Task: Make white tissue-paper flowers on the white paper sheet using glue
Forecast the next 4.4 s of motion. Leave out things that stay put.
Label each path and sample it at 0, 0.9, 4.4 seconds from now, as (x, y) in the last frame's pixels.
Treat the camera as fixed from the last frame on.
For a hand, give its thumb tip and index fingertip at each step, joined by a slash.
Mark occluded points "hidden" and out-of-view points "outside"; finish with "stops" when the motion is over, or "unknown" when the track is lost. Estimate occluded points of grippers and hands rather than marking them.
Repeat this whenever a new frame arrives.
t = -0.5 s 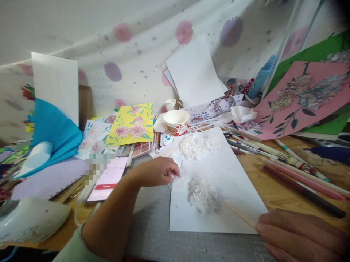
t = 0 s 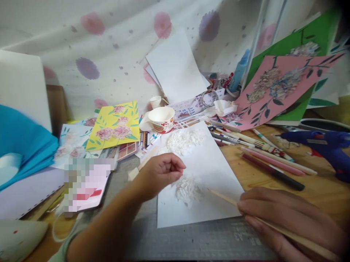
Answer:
thin wooden stick: (262, 222) (237, 205) (240, 208)
left hand: (181, 174)/(182, 171) (197, 184)/(208, 181) (191, 183)/(191, 183)
right hand: (256, 220)/(239, 209) (229, 203)/(223, 210) (245, 217)/(233, 206)

